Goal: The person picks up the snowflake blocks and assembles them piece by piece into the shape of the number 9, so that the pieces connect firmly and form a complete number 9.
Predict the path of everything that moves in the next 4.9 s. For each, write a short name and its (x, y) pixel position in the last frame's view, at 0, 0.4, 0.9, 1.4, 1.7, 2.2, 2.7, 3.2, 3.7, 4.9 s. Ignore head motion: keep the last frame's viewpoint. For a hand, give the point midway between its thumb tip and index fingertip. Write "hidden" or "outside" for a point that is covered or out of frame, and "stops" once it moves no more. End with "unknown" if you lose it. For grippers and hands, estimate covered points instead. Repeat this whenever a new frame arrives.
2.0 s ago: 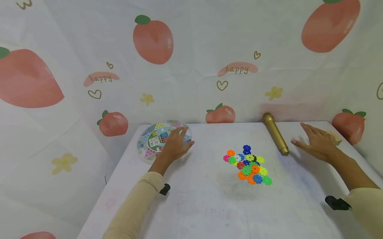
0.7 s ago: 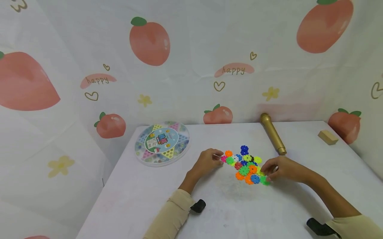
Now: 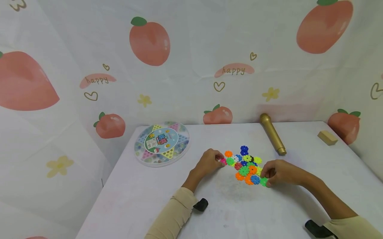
green snowflake block: (264, 181) (265, 182) (256, 173) (242, 165) (237, 162) (235, 162) (235, 162) (233, 161) stops
left hand: (223, 163) (221, 163) (219, 162) (223, 161) (224, 161) (226, 162) (227, 161) (226, 159) (226, 160) (232, 161)
right hand: (263, 184) (264, 186) (255, 176) (242, 166) (237, 163) (234, 164) stops

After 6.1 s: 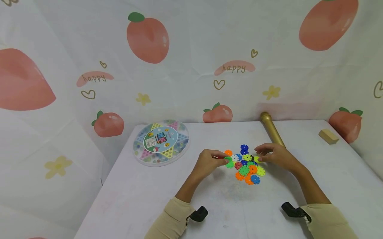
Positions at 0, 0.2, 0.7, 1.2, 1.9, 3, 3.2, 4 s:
yellow snowflake block: (257, 159) (257, 159) (257, 159) (258, 160) (252, 157) (240, 161) stops
right hand: (255, 156) (254, 159) (255, 161) (256, 164) (252, 157) (239, 160) stops

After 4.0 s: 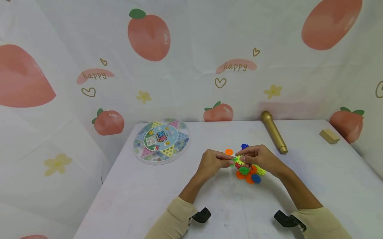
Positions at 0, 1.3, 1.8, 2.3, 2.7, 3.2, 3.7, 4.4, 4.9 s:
pink snowflake block: hidden (224, 161) (223, 165) (222, 169) (221, 168) (219, 166) (216, 165) stops
yellow snowflake block: (239, 160) (236, 159) (234, 161) (230, 159) (228, 157) (225, 155) (220, 151) (220, 152) (223, 153)
yellow snowflake block: (262, 171) (262, 171) (262, 171) (262, 171) (262, 171) (262, 171) (260, 169) (257, 162) (244, 158)
left hand: (233, 161) (235, 160) (237, 162) (233, 160) (230, 158) (227, 156) (221, 152) (221, 152) (225, 154)
right hand: (238, 158) (237, 156) (235, 158) (246, 161) (254, 163) (258, 168) (259, 172) (255, 164) (243, 160)

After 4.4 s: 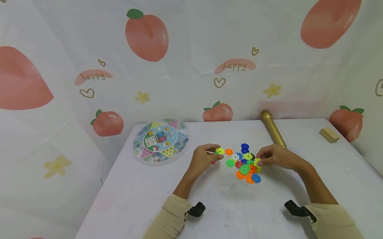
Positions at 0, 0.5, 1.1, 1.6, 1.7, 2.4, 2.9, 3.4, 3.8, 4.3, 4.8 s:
pink snowflake block: (213, 163) (215, 164) (218, 165) (218, 165) (218, 165) (219, 166) (222, 167) (219, 172) (216, 171) (214, 169) (213, 169)
yellow snowflake block: (257, 162) (244, 158) (234, 155) (233, 154) (233, 154) (231, 155) (232, 154) (230, 156) (227, 155) (225, 154) (224, 154)
left hand: (221, 152) (225, 154) (227, 154) (227, 154) (227, 154) (229, 155) (230, 155) (230, 157) (227, 156) (223, 155) (221, 155)
right hand: (255, 164) (243, 160) (234, 158) (234, 158) (233, 158) (232, 158) (233, 158) (231, 160) (240, 154) (251, 152) (253, 164)

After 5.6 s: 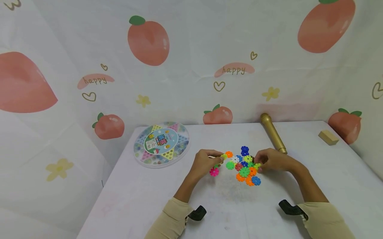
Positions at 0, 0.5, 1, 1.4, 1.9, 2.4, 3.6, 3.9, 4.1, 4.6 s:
pink snowflake block: (214, 172) (215, 173) (216, 175) (217, 176) (218, 177) (216, 176) (219, 179) (221, 183) (221, 184) (217, 181)
green snowflake block: (217, 166) (218, 167) (219, 169) (220, 169) (220, 171) (219, 171) (221, 172) (223, 175) (222, 177) (217, 174)
yellow snowflake block: (257, 166) (253, 160) (245, 160) (239, 160) (236, 161) (234, 162) (233, 161) (232, 161) (232, 162) (227, 159)
left hand: (222, 157) (224, 158) (227, 161) (228, 162) (229, 164) (229, 164) (230, 163) (233, 163) (233, 164) (228, 160)
right hand: (255, 169) (253, 162) (244, 160) (239, 160) (236, 160) (234, 162) (233, 158) (232, 158) (231, 159) (238, 162)

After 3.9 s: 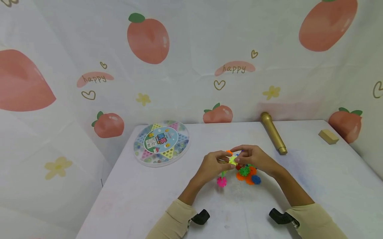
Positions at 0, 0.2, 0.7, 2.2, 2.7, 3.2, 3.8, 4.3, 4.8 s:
yellow snowflake block: (233, 160) (232, 161) (227, 158) (225, 158) (225, 159) (225, 159) stops
green snowflake block: (244, 171) (244, 171) (244, 171) (243, 169) (245, 167) (245, 161) (239, 159) (236, 159) (234, 160)
left hand: (233, 162) (234, 163) (228, 159) (226, 159) (226, 159) stops
right hand: (232, 157) (231, 158) (238, 161) (242, 170) (244, 168) (244, 161) (239, 159) (238, 160) (236, 161)

